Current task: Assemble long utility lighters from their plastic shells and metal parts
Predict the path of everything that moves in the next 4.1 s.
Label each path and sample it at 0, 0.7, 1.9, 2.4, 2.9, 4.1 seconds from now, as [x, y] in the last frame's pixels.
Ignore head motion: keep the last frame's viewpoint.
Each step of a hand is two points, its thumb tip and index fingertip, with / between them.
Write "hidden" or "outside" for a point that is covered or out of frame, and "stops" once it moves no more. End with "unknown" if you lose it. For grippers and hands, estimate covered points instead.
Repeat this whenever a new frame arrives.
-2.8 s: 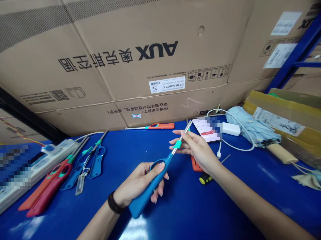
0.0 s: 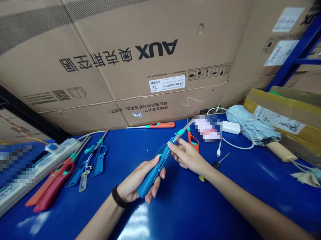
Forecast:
blue utility lighter with green collar and metal nozzle: [163, 161] [164, 160] [166, 163] [170, 154] [169, 148] [167, 165]
left hand: [161, 155]/[165, 178] [163, 157]/[167, 177] [165, 156]/[171, 179] [166, 161]/[166, 178] [166, 166]/[160, 171] [171, 167]/[171, 177]
right hand: [167, 143]/[169, 148] [167, 151]/[163, 143] [169, 144]/[180, 153] [173, 139]/[181, 147] [172, 139]/[166, 136] [174, 138]/[163, 141]

